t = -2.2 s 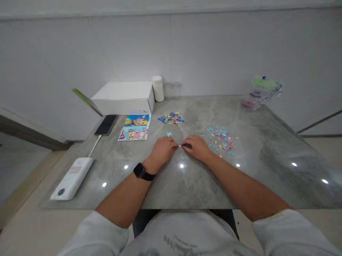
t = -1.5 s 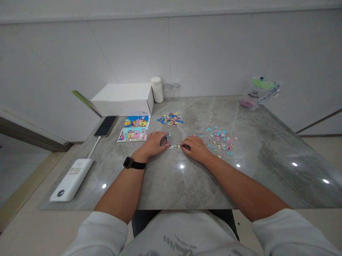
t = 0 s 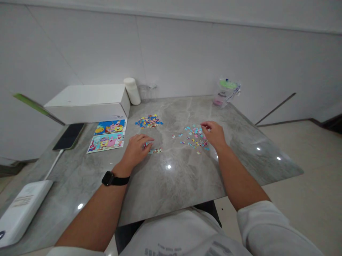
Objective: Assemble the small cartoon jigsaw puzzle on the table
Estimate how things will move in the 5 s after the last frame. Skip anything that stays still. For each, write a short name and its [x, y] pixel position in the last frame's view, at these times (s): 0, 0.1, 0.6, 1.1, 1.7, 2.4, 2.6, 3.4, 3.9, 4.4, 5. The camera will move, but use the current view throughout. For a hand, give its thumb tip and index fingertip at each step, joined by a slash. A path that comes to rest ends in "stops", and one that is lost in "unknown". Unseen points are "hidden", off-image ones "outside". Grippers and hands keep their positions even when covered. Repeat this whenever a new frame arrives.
light blue puzzle piece: hidden hidden hidden hidden hidden hidden hidden [188, 128] [182, 121] [155, 132] [156, 136]
left hand: [151, 143]/[154, 141] [154, 144]/[156, 141] [174, 143]/[177, 141] [173, 145]/[174, 144] [171, 145]/[172, 144] [168, 135]/[170, 134] [171, 129]/[173, 128] [186, 128]/[187, 128] [182, 123]/[180, 121] [156, 135]/[154, 130] [155, 138]/[153, 134]
right hand: [203, 126]/[200, 126] [200, 129]/[198, 128] [202, 131]/[199, 130] [203, 129]/[200, 130] [203, 129]/[201, 130] [205, 129]/[202, 129] [204, 130]/[201, 129] [201, 130]/[199, 131] [200, 129]/[198, 130] [176, 134]/[172, 128] [158, 140]/[155, 136]

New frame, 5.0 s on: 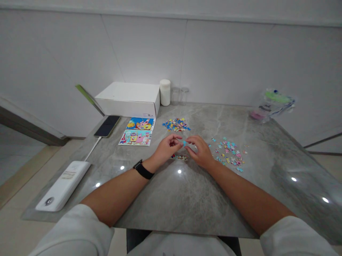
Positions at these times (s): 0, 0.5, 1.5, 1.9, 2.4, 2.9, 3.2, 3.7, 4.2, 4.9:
light blue puzzle piece: hidden hidden hidden hidden [225, 140] [224, 137] [219, 131] [192, 140] [189, 143] [185, 144]
left hand: [184, 144]/[181, 139] [173, 138]/[175, 132] [170, 137]/[172, 133] [170, 138]/[172, 135] [170, 137]/[172, 133] [170, 138]/[173, 134] [170, 138]/[173, 134] [181, 145]/[182, 140] [183, 151]/[188, 147] [182, 148]/[182, 143]
right hand: [186, 147]/[184, 142] [191, 144]/[187, 140] [204, 134]/[202, 131] [228, 136]/[228, 134] [226, 141]/[223, 139] [226, 141]/[223, 138] [220, 134]/[216, 133] [191, 147]/[188, 139] [185, 151]/[184, 143] [188, 144]/[186, 138]

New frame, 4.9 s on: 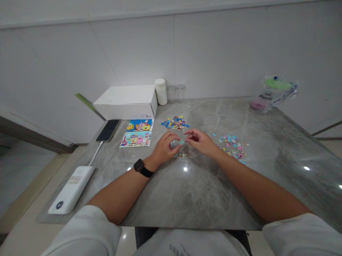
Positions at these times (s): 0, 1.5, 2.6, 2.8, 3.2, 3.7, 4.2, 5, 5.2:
light blue puzzle piece: [182, 142] [190, 141] stops
left hand: [181, 145]/[180, 141] [185, 146]/[186, 142] [188, 150]/[188, 144] [189, 150]/[189, 145] [189, 149]/[190, 145] [180, 133]/[182, 130] [167, 124]/[169, 121] [170, 126]/[173, 124] [171, 127]/[174, 125]
right hand: [186, 141]/[184, 135] [192, 141]/[190, 140] [191, 142]/[190, 140] [192, 142]/[190, 140] [192, 142]/[189, 140] [201, 131]/[197, 129] [221, 133]/[219, 132] [214, 136]/[213, 135] [213, 136]/[211, 136]

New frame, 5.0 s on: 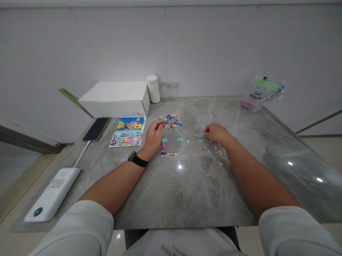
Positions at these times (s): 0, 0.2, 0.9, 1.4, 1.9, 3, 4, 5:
light blue puzzle piece: [205, 134] [203, 134] [190, 135] [181, 139] [180, 138] [182, 137] [180, 139] [179, 139]
left hand: [162, 125]/[165, 123] [163, 125]/[166, 123] [175, 135]/[176, 133] [180, 144]/[179, 144] [177, 141]/[176, 142] [180, 143]/[181, 139] [174, 141]/[175, 138] [170, 141]/[177, 139]
right hand: [206, 135]/[205, 134] [205, 134]/[204, 134] [192, 139]/[189, 136] [181, 143]/[179, 136] [180, 139]/[180, 134] [180, 139]/[182, 136] [183, 142]/[180, 142] [183, 143]/[179, 141]

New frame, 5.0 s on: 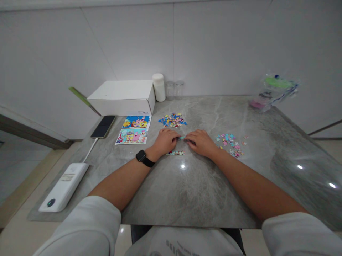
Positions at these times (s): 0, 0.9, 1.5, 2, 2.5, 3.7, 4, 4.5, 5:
pink puzzle piece: hidden hidden hidden hidden hidden [246, 145] [234, 136] [191, 140] [191, 141]
left hand: [175, 140]/[182, 138] [166, 132]/[173, 128] [169, 131]/[174, 128] [171, 131]/[176, 129] [172, 131]/[175, 130] [172, 133]/[177, 130] [173, 136]/[180, 132] [188, 144]/[187, 137] [189, 145]/[189, 142]
right hand: [188, 143]/[184, 140] [182, 148]/[180, 142] [188, 137]/[184, 134] [252, 128]/[250, 127] [244, 144]/[242, 143] [247, 148]/[248, 147] [233, 137]/[235, 136] [191, 140]/[193, 140] [191, 142]/[192, 144]

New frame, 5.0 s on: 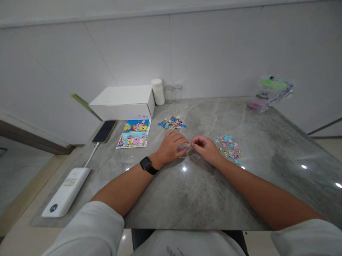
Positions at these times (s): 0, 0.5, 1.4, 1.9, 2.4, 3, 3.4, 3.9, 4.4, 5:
left hand: [189, 147]/[189, 144] [190, 149]/[189, 146] [189, 152]/[190, 149] [189, 154]/[192, 150] [190, 155]/[192, 151] [188, 152]/[191, 150] [187, 149]/[190, 146] stops
right hand: [190, 144]/[192, 146] [200, 144]/[192, 143] [199, 147]/[189, 146] [198, 147]/[190, 146] [198, 147]/[191, 147] [217, 130]/[208, 127] [239, 144]/[238, 143] [249, 149]/[247, 149] [240, 145]/[236, 144] [243, 154]/[240, 153]

